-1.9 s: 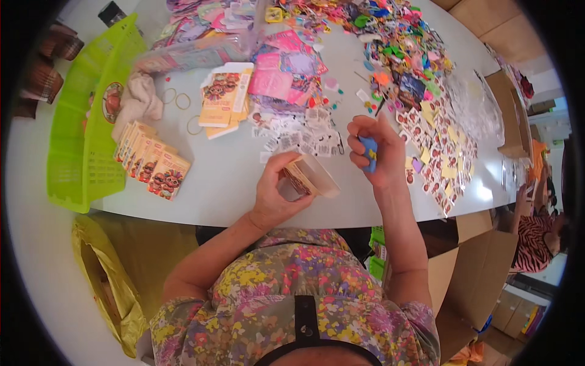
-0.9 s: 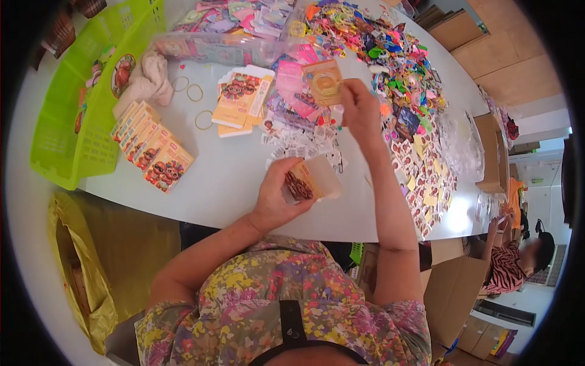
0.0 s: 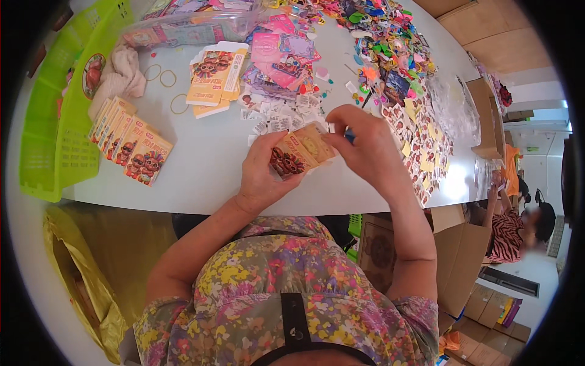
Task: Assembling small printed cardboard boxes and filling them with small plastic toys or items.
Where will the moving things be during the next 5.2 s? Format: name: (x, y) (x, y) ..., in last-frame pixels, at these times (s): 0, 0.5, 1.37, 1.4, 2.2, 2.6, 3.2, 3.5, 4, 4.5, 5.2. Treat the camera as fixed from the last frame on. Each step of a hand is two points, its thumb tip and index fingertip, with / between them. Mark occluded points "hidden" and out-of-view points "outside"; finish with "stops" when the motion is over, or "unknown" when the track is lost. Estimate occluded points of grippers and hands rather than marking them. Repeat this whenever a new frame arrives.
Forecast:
yellow printed cardboard box: (294, 156) (296, 158) (291, 152) (292, 152) (290, 156) (288, 155) (289, 154) (313, 174) (310, 176) (298, 171) (286, 176)
small blue plastic toy: (348, 135) (320, 139) (342, 126) (339, 132) (304, 132) (298, 138) (286, 141) (302, 163) (296, 172) (288, 160) (273, 172)
left hand: (299, 172)/(284, 134) (303, 174)/(288, 137) (301, 169)/(281, 133) (301, 169)/(280, 133) (299, 170)/(281, 135) (297, 170)/(280, 134) (297, 169)/(274, 135) (300, 186)/(295, 160) (294, 189)/(293, 170) (285, 184)/(279, 157) (279, 190)/(273, 166)
right hand: (326, 135)/(332, 124) (314, 109)/(307, 110) (355, 131)/(357, 123) (354, 133)/(355, 126) (315, 153)/(312, 143) (314, 154)/(311, 135) (317, 155)/(325, 136) (335, 152)/(340, 133) (321, 185)/(343, 156) (309, 181)/(331, 153) (348, 101)/(351, 94)

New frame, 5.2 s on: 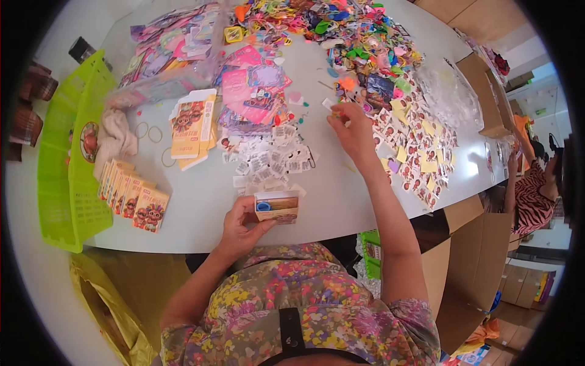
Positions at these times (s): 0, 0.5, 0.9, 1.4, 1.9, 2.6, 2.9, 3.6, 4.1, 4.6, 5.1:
yellow printed cardboard box: (277, 208) (275, 206) (273, 207) (276, 202) (273, 207) (286, 204) (280, 200) (283, 232) (284, 234) stops
small blue plastic toy: (263, 206) (262, 204) (259, 205) (263, 197) (259, 202) (275, 199) (273, 193) hidden hidden hidden hidden
left hand: (272, 222)/(263, 200) (272, 220)/(261, 199) (270, 221)/(259, 200) (272, 216)/(261, 194) (270, 220)/(259, 199) (275, 217)/(266, 196) (275, 215)/(266, 193) (277, 231)/(271, 209) (274, 215)/(272, 208) (277, 218)/(274, 214) (284, 240)/(281, 223)
right hand: (330, 119)/(332, 111) (339, 118)/(342, 115) (346, 88)/(351, 85) (348, 89)/(353, 84) (349, 85)/(359, 86) (292, 191)/(291, 186) (292, 193)/(289, 192) (299, 218)/(297, 207) (299, 215)/(295, 208) (299, 215)/(297, 214) (303, 232)/(299, 221)

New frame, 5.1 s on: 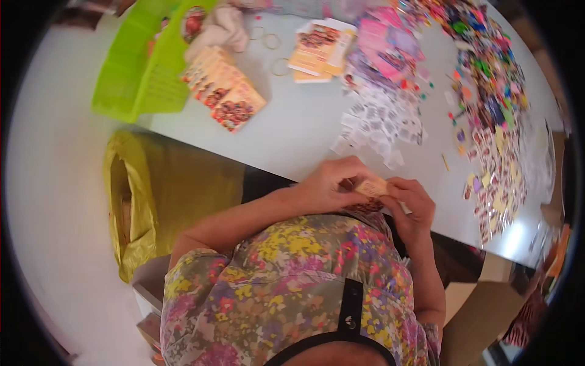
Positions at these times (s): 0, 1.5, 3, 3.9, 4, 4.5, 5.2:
yellow printed cardboard box: (369, 194) (239, 111) stops
yellow printed cardboard box: (317, 48) (379, 124) (375, 162) (378, 187) (379, 191) (377, 201) (377, 208)
left hand: (362, 198)/(368, 180) (353, 115)/(349, 101) (375, 200)/(407, 157) (377, 184)/(378, 146) (374, 193)/(383, 160) (383, 172)/(385, 165) (374, 180)/(381, 175)
right hand: (382, 199)/(386, 187) (416, 89)/(408, 100) (397, 150)/(393, 145) (394, 181)/(406, 160) (394, 187)/(402, 166) (402, 181)/(399, 177) (399, 193)/(395, 188)

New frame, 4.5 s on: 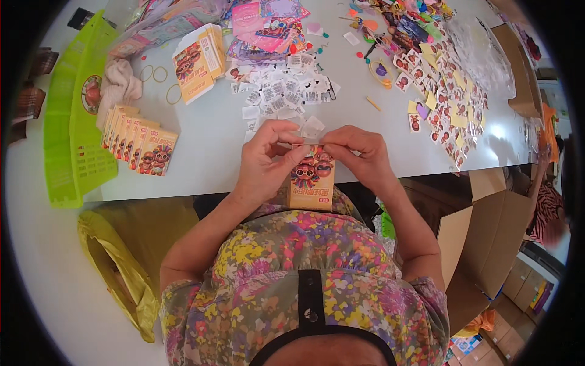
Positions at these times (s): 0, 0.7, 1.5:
yellow printed cardboard box: (312, 178) (311, 185) (283, 141)
left hand: (303, 147)/(302, 140) (297, 159)/(301, 151) (309, 179)/(289, 116)
right hand: (331, 146)/(327, 144) (329, 160)/(324, 157) (369, 87)/(372, 80)

